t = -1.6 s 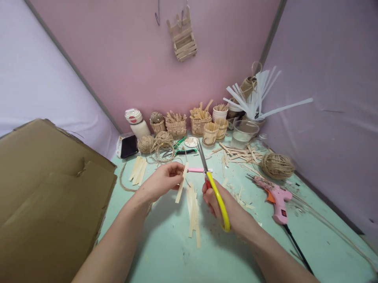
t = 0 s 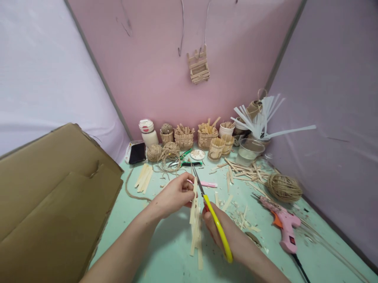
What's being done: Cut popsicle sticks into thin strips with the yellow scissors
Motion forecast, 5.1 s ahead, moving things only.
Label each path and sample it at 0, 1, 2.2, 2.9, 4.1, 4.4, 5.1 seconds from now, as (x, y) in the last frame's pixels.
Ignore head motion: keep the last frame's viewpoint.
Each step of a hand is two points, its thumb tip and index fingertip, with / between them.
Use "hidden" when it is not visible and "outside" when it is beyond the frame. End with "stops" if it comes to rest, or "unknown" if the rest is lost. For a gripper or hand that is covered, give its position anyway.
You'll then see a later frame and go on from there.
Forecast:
wooden popsicle stick: (194, 200) (189, 201) (182, 201) (179, 188) (181, 175) (184, 176) (194, 194)
left hand: (195, 197)/(199, 186) (191, 197)/(196, 186) (186, 196)/(195, 188) (179, 190)/(186, 188) (185, 177)/(185, 179) (189, 175)/(188, 182) (200, 184)/(199, 187)
right hand: (202, 210)/(205, 221) (202, 211)/(205, 223) (202, 214)/(207, 226) (203, 216)/(211, 231) (205, 209)/(212, 222) (205, 209)/(212, 220) (205, 211)/(210, 219)

